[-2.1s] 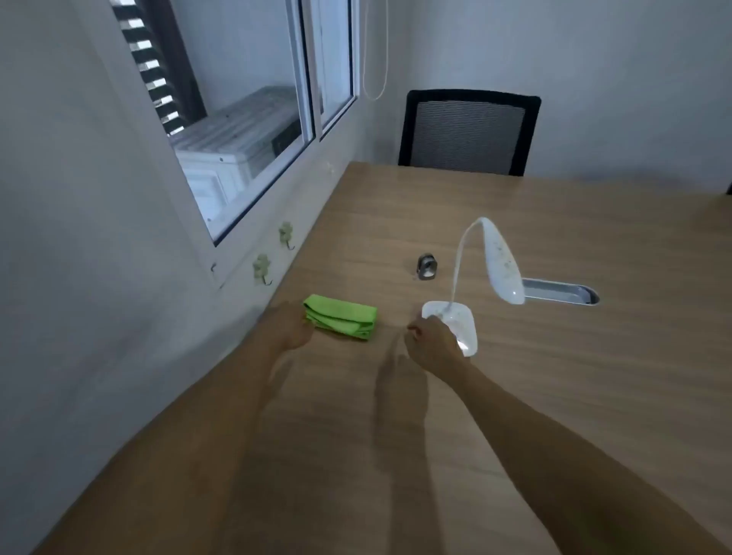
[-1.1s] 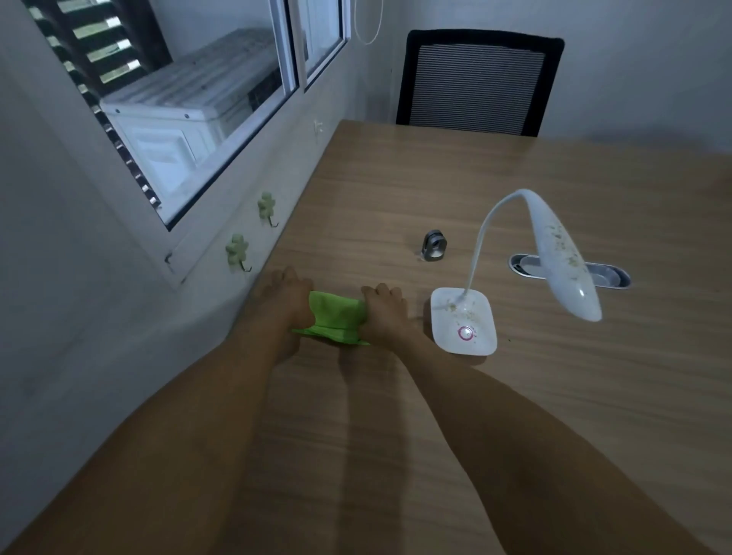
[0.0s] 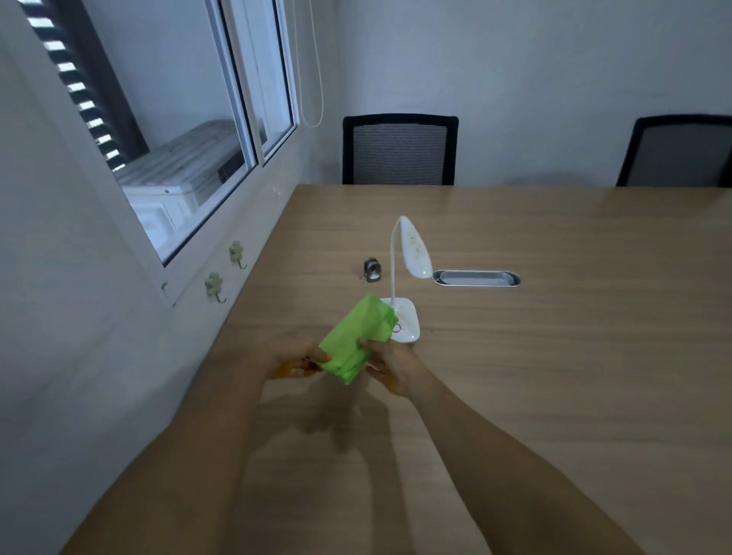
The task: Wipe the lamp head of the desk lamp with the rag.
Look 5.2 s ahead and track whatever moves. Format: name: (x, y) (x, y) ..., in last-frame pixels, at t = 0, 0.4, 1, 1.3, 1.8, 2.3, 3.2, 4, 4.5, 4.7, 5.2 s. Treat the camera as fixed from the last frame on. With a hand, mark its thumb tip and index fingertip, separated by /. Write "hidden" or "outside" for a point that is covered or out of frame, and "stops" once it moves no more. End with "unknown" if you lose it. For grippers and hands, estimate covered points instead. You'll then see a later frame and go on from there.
green folded rag: (357, 336) (457, 320) (423, 226) (427, 265) (433, 236) (443, 245) (433, 283) (434, 297) (417, 282) (438, 316) (419, 282)
left hand: (330, 362)/(331, 358) (365, 260)/(357, 265) (397, 227)/(397, 222) (404, 222)/(401, 216) stops
right hand: (357, 344)/(357, 335) (460, 314)/(455, 312) (455, 241)/(426, 211) (470, 273)/(434, 261) (472, 252)/(439, 231) (482, 264)/(452, 237) (450, 293)/(421, 291) (452, 301)/(422, 307) (461, 292)/(424, 281) (474, 310)/(432, 310) (461, 300)/(423, 280)

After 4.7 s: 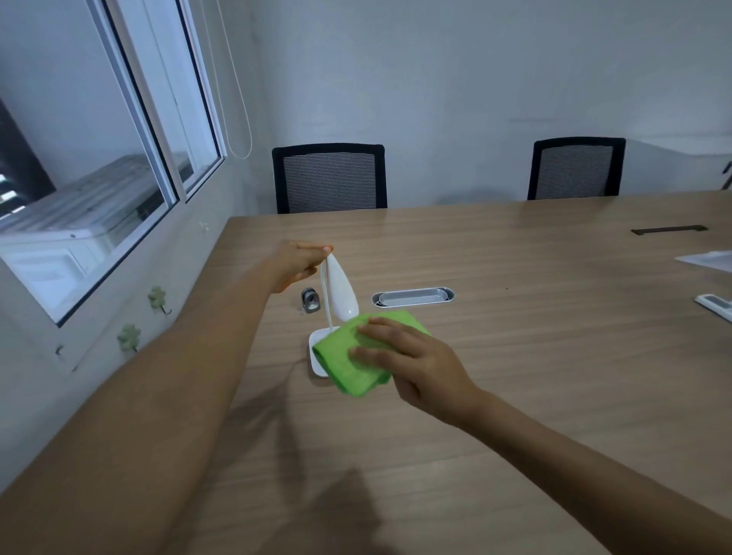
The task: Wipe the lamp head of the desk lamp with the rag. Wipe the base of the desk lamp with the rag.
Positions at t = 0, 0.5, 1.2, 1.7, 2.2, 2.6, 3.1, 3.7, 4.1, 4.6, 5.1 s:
green folded rag: (361, 350) (343, 316) (345, 317) (338, 279) (375, 316) (351, 325) (334, 378) (307, 364) (305, 376) (315, 369) (331, 367)
left hand: (330, 253)/(331, 251) (330, 252)/(332, 250) (331, 251)/(332, 249) (330, 252)/(331, 249) (290, 308)/(282, 298) (246, 421)/(235, 400) stops
right hand: (395, 341)/(357, 344) (385, 330)/(348, 314) (385, 324)/(353, 312) (384, 286)/(351, 259) (397, 329)/(386, 309) (371, 333)/(364, 319) (356, 383)/(343, 375) (332, 373)/(323, 367) (318, 391)/(318, 398) (324, 383)/(322, 386) (345, 378)/(334, 373)

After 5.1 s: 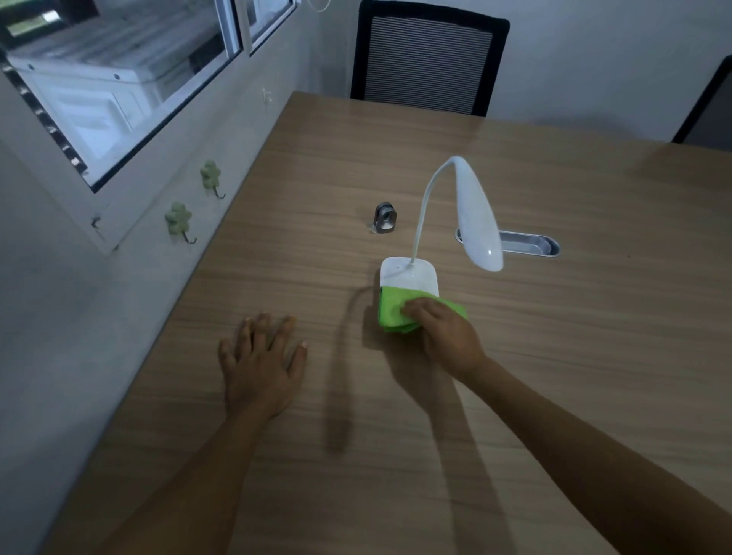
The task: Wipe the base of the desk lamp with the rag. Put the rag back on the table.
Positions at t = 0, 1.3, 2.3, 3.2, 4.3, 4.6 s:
green folded rag: (408, 310) (336, 269) (438, 307) (438, 296) (309, 284) (313, 286)
left hand: (302, 345)/(288, 316) (300, 348)/(287, 320) (301, 346)/(287, 317) (301, 346)/(287, 319) (263, 363)/(253, 331) (265, 364)/(255, 331)
right hand: (425, 329)/(409, 317) (364, 294)/(363, 284) (461, 330)/(443, 309) (453, 317)/(443, 299) (312, 310)/(305, 291) (299, 309)/(303, 283)

